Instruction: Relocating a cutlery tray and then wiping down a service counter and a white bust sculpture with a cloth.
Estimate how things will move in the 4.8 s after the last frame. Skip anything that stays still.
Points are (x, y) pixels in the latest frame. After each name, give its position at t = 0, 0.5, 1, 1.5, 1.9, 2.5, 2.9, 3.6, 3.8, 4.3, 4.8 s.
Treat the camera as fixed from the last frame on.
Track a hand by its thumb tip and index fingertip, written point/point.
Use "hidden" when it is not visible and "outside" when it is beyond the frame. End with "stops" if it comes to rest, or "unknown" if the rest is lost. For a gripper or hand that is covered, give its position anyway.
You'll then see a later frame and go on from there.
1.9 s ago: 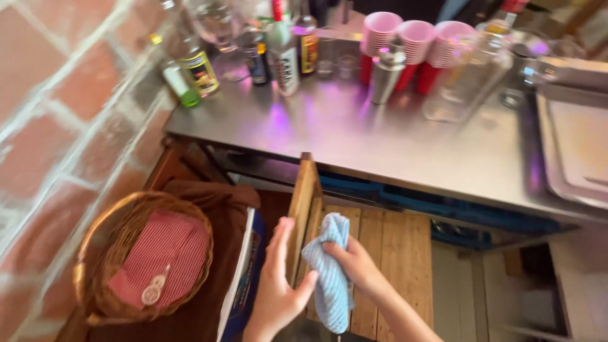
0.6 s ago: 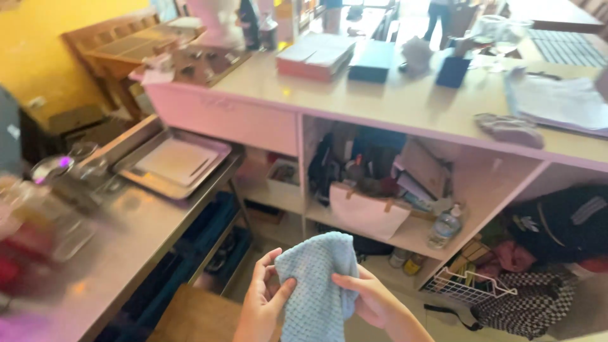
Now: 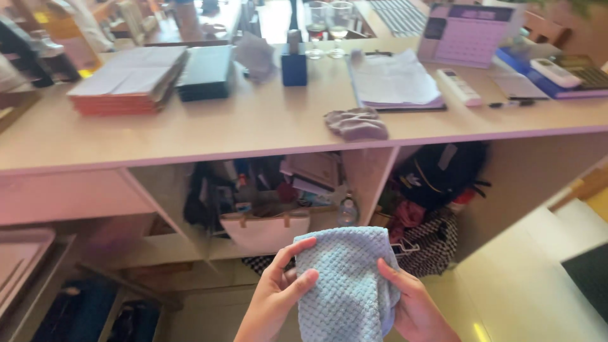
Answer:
light blue cloth: (345, 283) (414, 264) (432, 208) (447, 215) (456, 233) outside outside (602, 335) (590, 295) outside (579, 162)
left hand: (315, 277)/(313, 243) (391, 229)/(399, 193) (378, 135)/(394, 88) (375, 148)/(392, 101) (375, 171)/(396, 143) (455, 324)/(489, 313) outside (570, 250)/(583, 236) (577, 225)/(585, 214) (590, 173)/(586, 164) (583, 130)/(573, 124)
right hand: (385, 262)/(362, 263) (472, 256)/(439, 245) (487, 202)/(460, 194) (507, 211)/(480, 197) (519, 236)/(491, 219) outside outside outside outside outside outside/(586, 150)

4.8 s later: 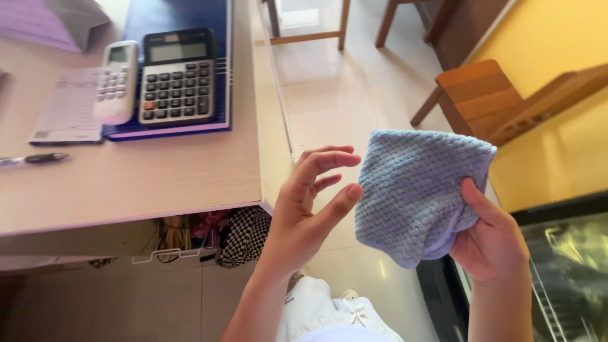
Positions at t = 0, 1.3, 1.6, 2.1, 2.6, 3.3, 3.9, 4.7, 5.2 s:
light blue cloth: (420, 194) (257, 29) (241, 2) (186, 1) outside outside outside outside outside
left hand: (360, 190)/(356, 164) (195, 32)/(189, 22) (190, 17)/(180, 11) (131, 19)/(122, 16) outside outside outside outside outside
right hand: (473, 181)/(438, 170) (284, 1)/(259, 6) outside outside outside outside outside outside outside

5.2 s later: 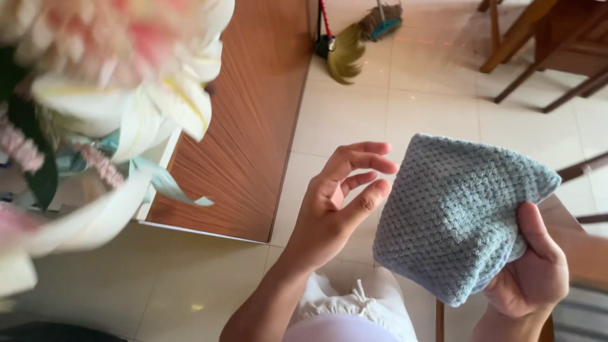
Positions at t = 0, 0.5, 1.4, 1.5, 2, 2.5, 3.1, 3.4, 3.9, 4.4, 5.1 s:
light blue cloth: (458, 215) (409, 108) (357, 31) (359, 30) outside outside outside outside outside outside outside
left hand: (385, 187)/(390, 168) (345, 107)/(339, 81) (309, 16)/(308, 8) (312, 13)/(309, 1) outside outside outside outside outside outside outside
right hand: (537, 209)/(502, 196) (465, 79)/(437, 74) outside outside outside outside outside outside outside outside outside

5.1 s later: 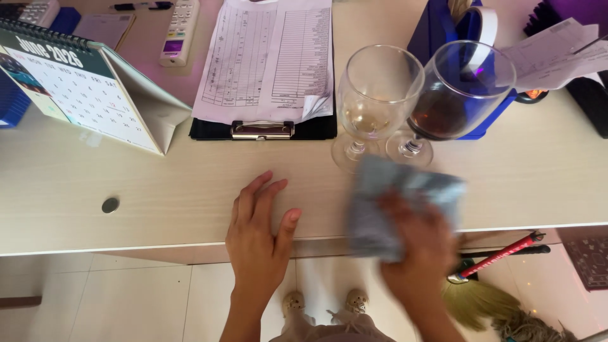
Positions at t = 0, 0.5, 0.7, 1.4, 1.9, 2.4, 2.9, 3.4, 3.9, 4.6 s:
light blue cloth: (401, 207) (418, 213) (439, 210) (396, 205) (309, 190) (316, 201) (287, 200) (343, 209) (416, 221) (465, 207)
wine glass with a little pale liquid: (372, 106) (372, 106) (369, 104) (312, 155) (198, 162) (152, 158) (166, 154) stops
wine glass with dark liquid: (450, 103) (450, 103) (450, 103) (450, 103) (450, 103) (450, 103) (450, 103) (450, 103) (450, 103) (443, 116)
left hand: (297, 207)/(282, 183) (361, 175)/(319, 139) (390, 157)/(337, 111) (323, 192)/(282, 162) (227, 197)/(197, 166) (198, 187)/(152, 170) (226, 202)/(130, 189) (254, 221)/(158, 209) (396, 228)/(392, 201) (426, 165)/(390, 132)
right hand: (383, 232)/(381, 201) (409, 242)/(406, 210) (436, 234)/(427, 203) (389, 243)/(373, 197) (308, 229)/(275, 179) (324, 248)/(289, 195) (289, 240)/(256, 192) (352, 246)/(323, 201) (442, 264)/(406, 215) (488, 240)/(461, 199)

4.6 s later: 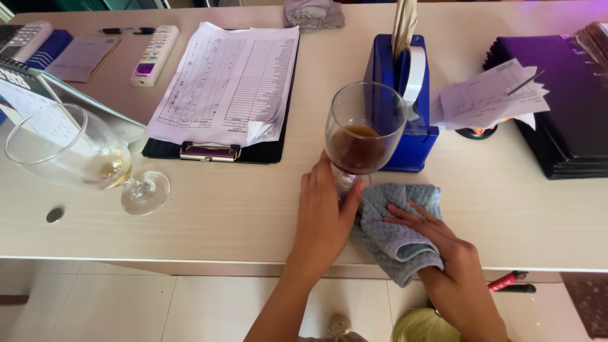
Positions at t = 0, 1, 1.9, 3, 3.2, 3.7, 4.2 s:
light blue cloth: (399, 228) (341, 209) (331, 209) (391, 224) (456, 226) (392, 221) (485, 233)
wine glass with dark liquid: (362, 137) (218, 161) (177, 149) (162, 146) stops
left hand: (361, 183)/(330, 149) (240, 202)/(240, 189) (227, 218)/(199, 188) (340, 253)/(325, 206) (335, 243)/(322, 207) (326, 229)/(317, 197) (336, 243)/(320, 208)
right hand: (419, 263)/(394, 220) (336, 258)/(311, 198) (332, 252)/(303, 195) (403, 269)/(374, 226) (465, 275)/(452, 217) (392, 272)/(358, 212) (496, 285)/(480, 223)

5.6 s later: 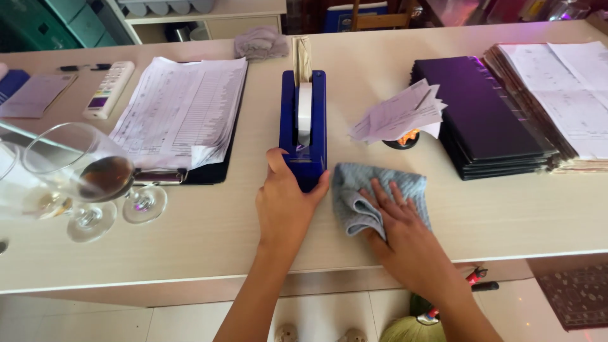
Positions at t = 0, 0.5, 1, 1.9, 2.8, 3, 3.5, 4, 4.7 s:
light blue cloth: (378, 198) (378, 192) (342, 215) (381, 208) (390, 217) (414, 198) (422, 179) (416, 187) (388, 179)
blue tape dispenser: (304, 128) (266, 133) (259, 132) stops
receipt spike with paper slips: (400, 114) (400, 114) (400, 114) (400, 114) (400, 114) (400, 114) (400, 114) (409, 123) (330, 127)
left hand: (328, 173)/(283, 155) (296, 175)/(247, 158) (281, 175)/(232, 149) (389, 224)/(386, 207) (425, 140)/(408, 107) (418, 156)/(397, 125) (430, 115)/(412, 93) (414, 105)/(412, 109) (328, 122)/(327, 119)
right hand: (367, 234)/(362, 195) (355, 223)/(342, 178) (346, 257)/(319, 216) (394, 251)/(375, 219) (397, 248)/(365, 220) (420, 226)/(395, 195) (425, 207)/(403, 164) (427, 217)/(395, 180) (387, 211)/(372, 174)

